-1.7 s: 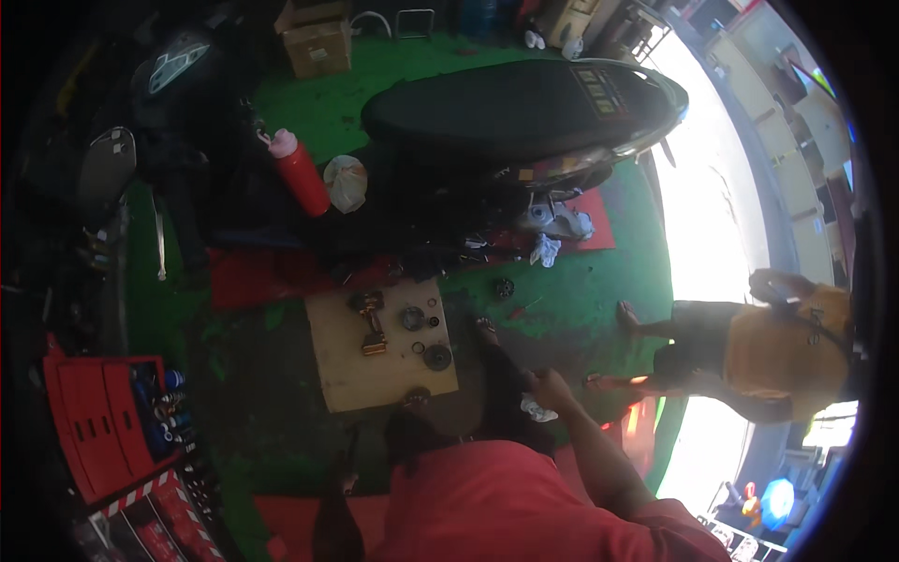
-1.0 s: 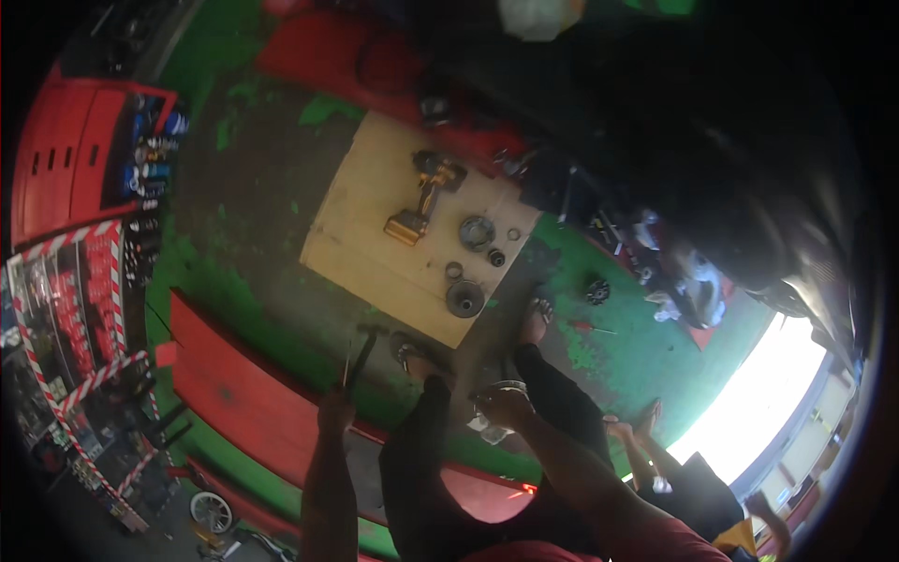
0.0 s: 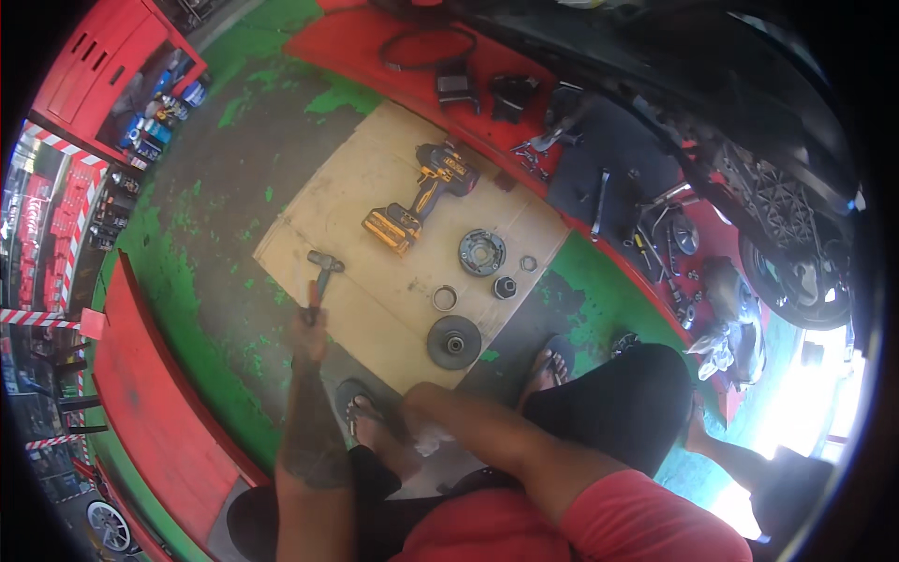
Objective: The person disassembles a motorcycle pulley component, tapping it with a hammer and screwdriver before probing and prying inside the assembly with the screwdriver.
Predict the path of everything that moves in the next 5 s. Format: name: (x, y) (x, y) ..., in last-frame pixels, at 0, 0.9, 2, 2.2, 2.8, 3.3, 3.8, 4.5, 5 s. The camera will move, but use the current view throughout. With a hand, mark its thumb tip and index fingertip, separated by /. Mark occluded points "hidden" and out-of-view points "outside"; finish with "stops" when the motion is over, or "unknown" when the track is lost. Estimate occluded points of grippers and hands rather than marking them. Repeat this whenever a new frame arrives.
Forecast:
ball-peen hammer with teal handle: (319, 288) (309, 303) (309, 303) (309, 303) (309, 303) (309, 303) (309, 303) (313, 293) (317, 289)
black-handled flat screwdriver: (310, 299) (370, 323) (363, 312) (368, 323) (370, 326) (377, 313) (380, 315) (374, 307) (374, 307)
red-handled screwdriver: (313, 313) (379, 332) (370, 321) (383, 332) (382, 333) (397, 318) (405, 308) (421, 286) (411, 299)
left hand: (306, 320)/(306, 320) (383, 348)/(383, 352) (373, 344)/(367, 335) (374, 352)/(366, 341) (382, 355)/(375, 347) (392, 340)/(385, 333) (405, 336)/(402, 331) (331, 310)/(310, 296) (320, 308)/(312, 307)
right hand: (408, 427)/(409, 416) (661, 273)/(651, 245) (529, 366)/(505, 344) (488, 325)/(470, 296) (463, 287)/(440, 257) (511, 326)/(501, 310) (430, 312)/(428, 302) (425, 303)/(416, 280) (418, 310)/(405, 294)

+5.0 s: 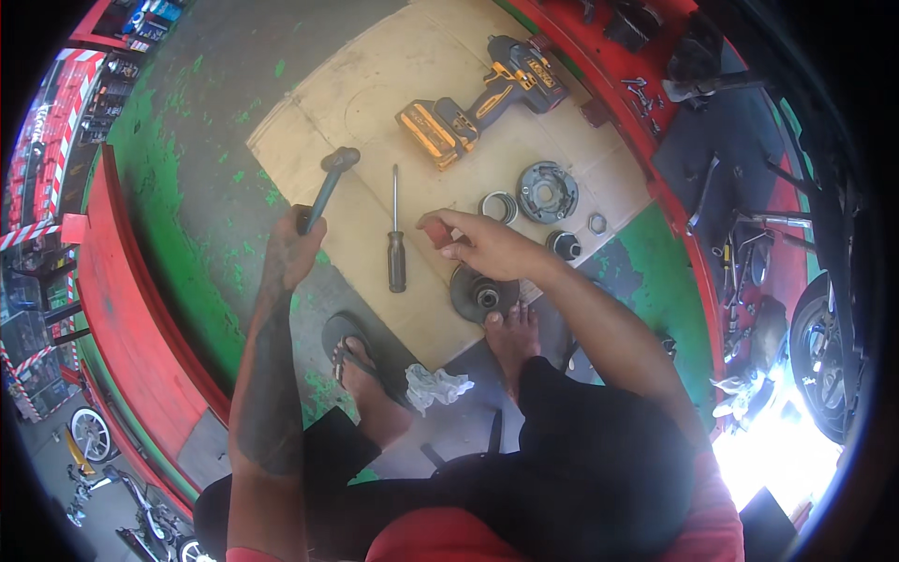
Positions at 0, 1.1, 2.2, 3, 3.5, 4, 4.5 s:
ball-peen hammer with teal handle: (320, 201) (384, 204) (369, 175) (348, 206) (118, 364) (163, 420) (224, 432)
red-handled screwdriver: (442, 237) (440, 231) (454, 220) (469, 212) (626, 367) (680, 407) (680, 419)
left hand: (320, 226)/(312, 221) (372, 243)/(374, 213) (373, 202)/(378, 174) (332, 237)/(345, 199) (134, 372)/(114, 314) (178, 429)/(151, 378) (219, 433)/(203, 391)
right hand: (449, 253)/(437, 228) (419, 240)/(428, 234) (434, 225)/(450, 234) (448, 218)/(462, 222) (599, 376)/(609, 374) (666, 416)/(675, 411) (666, 427)/(676, 421)

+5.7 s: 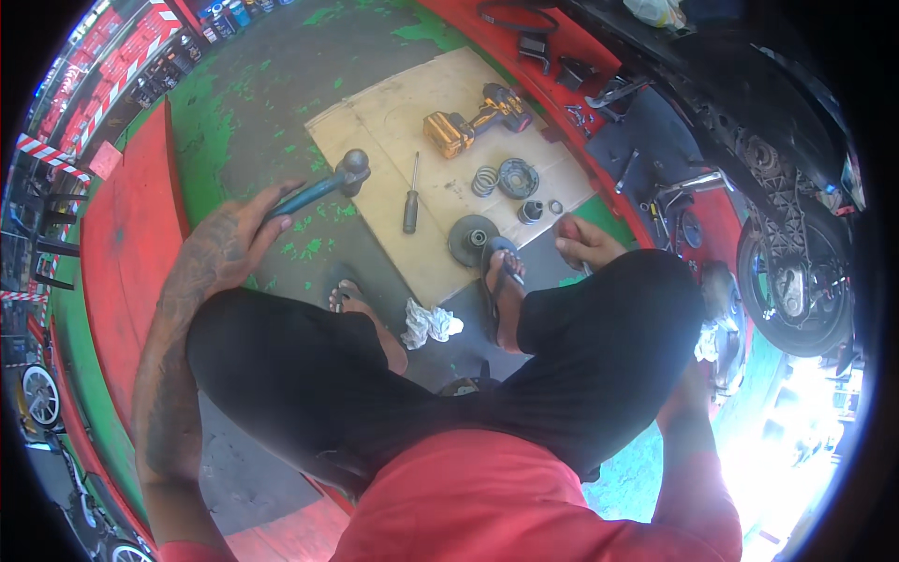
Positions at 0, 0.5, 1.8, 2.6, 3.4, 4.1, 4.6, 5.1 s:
ball-peen hammer with teal handle: (309, 194) (300, 213) (374, 168) (450, 115) (459, 129) (442, 129) (441, 131) (438, 105)
red-handled screwdriver: (573, 237) (507, 190) (459, 186) (460, 185) (463, 190) (458, 191) stops
left hand: (281, 232)/(294, 193) (265, 261)/(274, 230) (333, 227)/(345, 208) (419, 170)/(426, 155) (423, 179)/(432, 166) (409, 180)/(415, 166) (410, 169)/(414, 151) (411, 164)/(417, 138)
right hand: (558, 251)/(560, 243) (500, 206)/(494, 194) (458, 203)/(453, 190) (465, 211)/(458, 204) (466, 218)/(456, 209) (461, 219)/(454, 211) stops

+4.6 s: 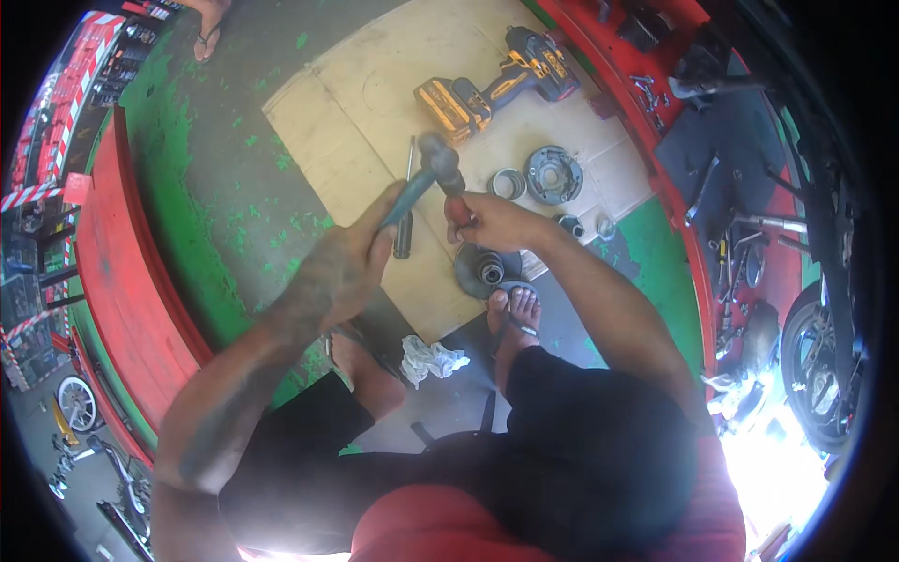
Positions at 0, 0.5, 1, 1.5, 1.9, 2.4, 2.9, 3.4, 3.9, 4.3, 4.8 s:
ball-peen hammer with teal handle: (412, 194) (404, 131) (379, 216) (359, 221) stops
black-handled flat screwdriver: (405, 222) (405, 222) (405, 222) (405, 222) (405, 222) (405, 222) (405, 222) (405, 222) (419, 185) (444, 266) (456, 270)
red-handled screwdriver: (459, 216) (466, 208) (465, 203) (469, 201) (454, 239) (442, 245) (445, 278) (451, 291) (475, 287) stops
round metal pulley assembly: (487, 268) (487, 268) (487, 268) (492, 265) (487, 265) (485, 264) (485, 267) (488, 265) (495, 247) stops
left hand: (382, 217)/(390, 173) (383, 205)/(394, 151) (373, 259)/(373, 218) (420, 217)/(430, 180) (448, 240)/(446, 237) (438, 249)/(426, 245) (440, 280)/(428, 280) (446, 297)/(437, 303) (406, 223)/(393, 206) (401, 283)/(401, 264) (421, 289)/(411, 275)
right hand: (469, 234)/(466, 223) (470, 230)/(465, 216) (465, 224)/(458, 209) (505, 274)/(506, 228) (486, 303)/(501, 233) (483, 301)/(498, 232) (484, 300)/(500, 231) (487, 299)/(503, 232) (487, 281)/(518, 215) (488, 281)/(523, 216) unknown

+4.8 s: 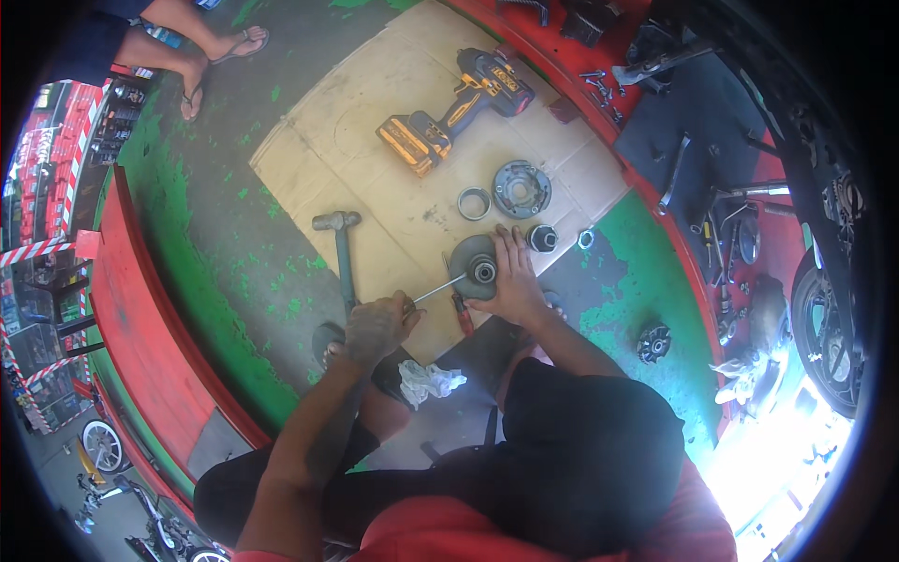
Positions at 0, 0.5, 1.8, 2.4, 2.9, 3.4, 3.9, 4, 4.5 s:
black-handled flat screwdriver: (421, 298) (415, 293) (423, 306) (407, 304) (395, 292) (399, 289) (399, 283) (395, 287) (404, 290)
left hand: (411, 318)/(400, 305) (409, 316)/(397, 309) (418, 323)/(403, 322) (404, 313)/(396, 306) (394, 305)/(385, 293) (399, 307)/(386, 303) (392, 302)/(386, 299) (396, 307)/(389, 302) (407, 304)/(395, 295)

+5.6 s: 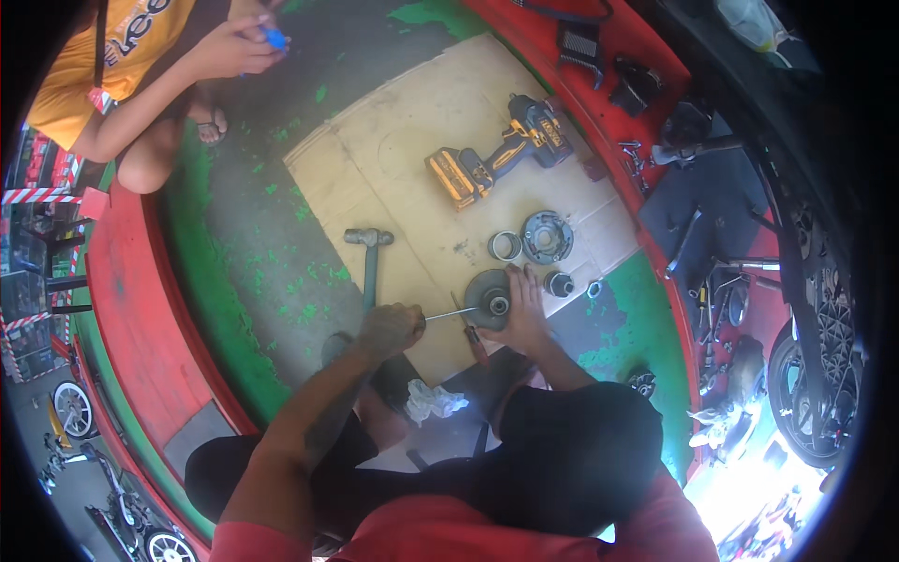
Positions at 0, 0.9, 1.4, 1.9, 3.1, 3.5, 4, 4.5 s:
black-handled flat screwdriver: (434, 318) (437, 320) (434, 325) (428, 318) (565, 317) (652, 495) (489, 453) (580, 417)
round metal pulley assembly: (493, 299) (494, 301) (493, 307) (496, 300) (630, 546) outside outside outside
left hand: (418, 329)/(411, 320) (423, 335)/(413, 325) (416, 336)/(408, 332) (410, 331)/(401, 327) (597, 451)/(637, 377) outside/(670, 530) (584, 548)/(597, 513) (615, 532)/(626, 494)

